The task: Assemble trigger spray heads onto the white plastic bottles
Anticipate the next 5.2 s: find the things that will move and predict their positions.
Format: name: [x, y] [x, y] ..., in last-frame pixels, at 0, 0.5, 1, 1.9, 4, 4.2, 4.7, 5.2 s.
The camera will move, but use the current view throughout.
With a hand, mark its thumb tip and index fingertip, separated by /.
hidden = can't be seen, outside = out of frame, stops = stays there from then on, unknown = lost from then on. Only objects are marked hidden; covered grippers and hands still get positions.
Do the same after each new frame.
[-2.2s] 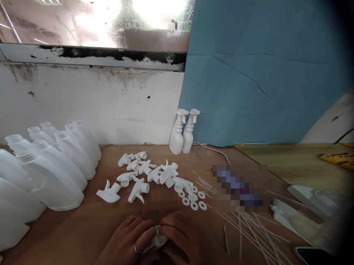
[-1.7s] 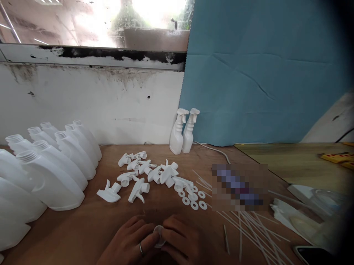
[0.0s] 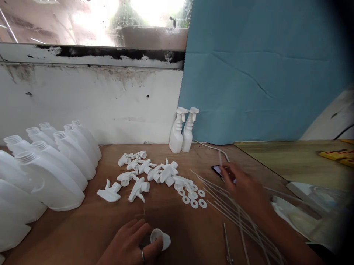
white trigger spray head: [160, 240] [156, 232] [155, 229] [153, 234] [237, 175] stops
thin translucent dip tube: [238, 202] [222, 186] [214, 224] [174, 182] [194, 170] [193, 168] [193, 165] [194, 168]
white plastic bottle: [53, 183] [53, 183] [53, 183] [53, 183] [53, 183] [53, 179] [121, 197] [121, 202]
left hand: [151, 238]/[160, 239] [150, 234]/[154, 218] [149, 236]/[155, 216] [149, 238]/[156, 221] unknown
right hand: [222, 170]/[220, 169] [197, 194]/[196, 188] [173, 208]/[171, 207] [153, 222]/[159, 229] [227, 178]/[227, 175] [232, 175]/[228, 176] [238, 175]/[232, 173] [241, 176]/[236, 176]

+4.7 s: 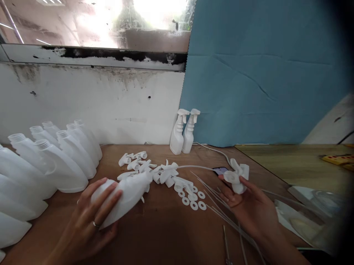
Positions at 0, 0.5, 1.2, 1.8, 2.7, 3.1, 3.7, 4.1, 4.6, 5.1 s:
white trigger spray head: [237, 177] [239, 177] [251, 176] [213, 187] [194, 208] [194, 209] [195, 211] [196, 211] [198, 211] [203, 216]
thin translucent dip tube: [194, 166] [194, 170] [201, 166] [184, 192] hidden hidden hidden hidden hidden hidden
white plastic bottle: [122, 197] [121, 202] [129, 204] [133, 212] [143, 227] [143, 228] [144, 229] [145, 230] [146, 232] [150, 235]
left hand: [112, 210]/[118, 193] [115, 210]/[118, 185] [118, 214]/[123, 188] [121, 222]/[132, 195] [131, 236]/[146, 208] [132, 237]/[146, 208] [133, 237]/[146, 209] [134, 238]/[146, 210] [133, 239]/[146, 210] [139, 245]/[146, 212]
right hand: [238, 177]/[232, 176] [242, 179]/[237, 178] [254, 177]/[248, 174] [210, 190]/[205, 191] [186, 213]/[184, 196] [186, 220]/[184, 200] [186, 220]/[187, 199] [186, 214]/[187, 203] [184, 220]/[186, 198] [197, 248]/[182, 192]

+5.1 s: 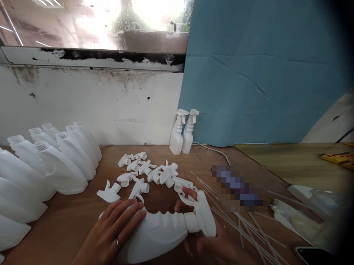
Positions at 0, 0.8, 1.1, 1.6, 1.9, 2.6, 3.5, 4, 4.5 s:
white trigger spray head: [201, 215] [221, 211] [204, 143] [159, 108] [167, 115] [172, 115] stops
white plastic bottle: [149, 235] [159, 240] [163, 191] [158, 135] [165, 137] [168, 140] stops
white trigger spray head: [166, 175] [166, 175] [166, 175] [166, 175] [166, 175] [165, 175] [174, 219] [174, 222] [172, 222]
white ring gasket: [194, 206] [194, 206] [194, 206] [194, 206] [194, 205] [194, 206] [187, 208] [174, 215] [171, 217]
left hand: [139, 245]/[145, 212] [135, 233]/[141, 201] [145, 194]/[149, 183] [158, 139]/[155, 139] [165, 140]/[161, 141] [176, 169]/[171, 162] [168, 228]/[172, 217] [165, 230]/[173, 214] [169, 229]/[175, 224]
right hand: [196, 247]/[181, 192] [214, 234]/[194, 189] [210, 199]/[204, 183] [198, 209]/[191, 210] [197, 206]/[192, 210] [198, 207]/[191, 206] [198, 213]/[191, 210] [182, 228]/[174, 222] [176, 229]/[168, 224]

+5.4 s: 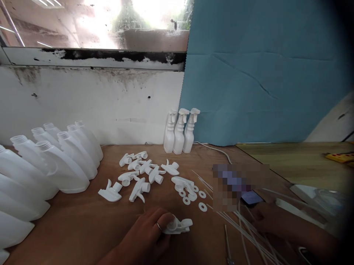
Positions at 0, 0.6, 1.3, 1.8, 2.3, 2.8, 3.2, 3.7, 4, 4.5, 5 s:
white trigger spray head: [176, 225] [176, 224] [174, 225] [174, 226] [171, 226] [169, 224] [169, 212] [206, 185] [210, 184] [235, 184] [237, 184]
thin translucent dip tube: [259, 223] [236, 205] [201, 177] [201, 178] [191, 191] [194, 177] [158, 157] [185, 147] [172, 153] [189, 182] [192, 191]
white plastic bottle: [65, 169] [65, 169] [65, 169] [65, 169] [65, 169] [65, 169] [65, 169] [65, 169] [65, 167] [121, 184] [124, 185]
left hand: [162, 230]/[175, 221] [163, 232]/[173, 213] [164, 231]/[177, 213] [164, 232]/[178, 214] [163, 234]/[177, 214] [166, 234]/[177, 208] [165, 225]/[164, 201] [86, 174]/[47, 164] [84, 173]/[46, 168] [114, 191]/[118, 175] [115, 193]/[118, 179]

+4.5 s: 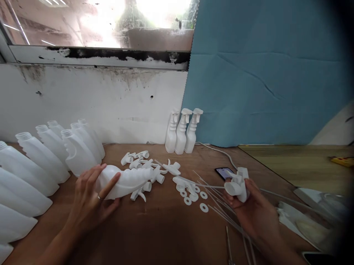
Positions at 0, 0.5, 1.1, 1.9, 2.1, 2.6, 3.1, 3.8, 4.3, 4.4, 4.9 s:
white trigger spray head: [238, 185] [240, 185] [231, 184] [202, 207] [204, 208] [204, 209] [206, 209] [210, 209] [219, 220] [222, 221] [236, 218]
thin translucent dip tube: [191, 183] [194, 191] [195, 186] hidden hidden hidden hidden hidden hidden hidden hidden
white plastic bottle: [123, 183] [126, 184] [136, 198] [153, 214] [154, 215] [155, 215] [156, 217] [157, 219] [165, 233] [166, 236] [175, 240]
left hand: [116, 189]/[120, 174] [117, 191]/[120, 177] [122, 205]/[133, 192] [137, 221]/[151, 208] [137, 222]/[152, 209] [139, 223]/[153, 211] [139, 224]/[154, 210] [139, 225]/[153, 212] [146, 243]/[158, 218] [147, 246]/[159, 220] [151, 236]/[160, 205]
right hand: [244, 179]/[239, 180] [245, 179]/[243, 179] [234, 181]/[229, 179] [195, 211]/[193, 196] [195, 212]/[195, 197] [194, 214]/[198, 197] [195, 212]/[197, 197] [198, 215]/[193, 194] [206, 221]/[200, 209] [208, 221]/[200, 211] [226, 222]/[208, 201]

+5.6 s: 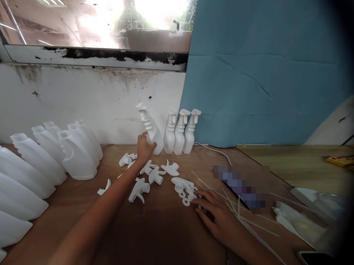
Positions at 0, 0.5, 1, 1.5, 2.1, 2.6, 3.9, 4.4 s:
white trigger spray head: [142, 108] [164, 114] stops
white plastic bottle: [154, 135] [161, 136] [162, 139] stops
white trigger spray head: [183, 184] [183, 184] [183, 184] [179, 180] [171, 218] [171, 224] [175, 226] [175, 224]
white ring gasket: hidden hidden hidden [198, 198] [191, 198] [172, 219] hidden hidden
thin translucent dip tube: hidden hidden hidden hidden hidden hidden [241, 221] [240, 212]
left hand: [154, 142]/[148, 132] [165, 141]/[159, 133] [178, 174]/[182, 165] [177, 189]/[179, 181] [170, 227]/[170, 213] [170, 235]/[172, 215] [168, 231]/[173, 224] [166, 230]/[171, 221]
right hand: [198, 207]/[190, 204] [198, 206]/[188, 198] [200, 205]/[190, 196] [206, 201]/[195, 197] [199, 204]/[194, 201] [182, 233]/[172, 224] [222, 195]/[228, 206] [227, 185]/[224, 181]

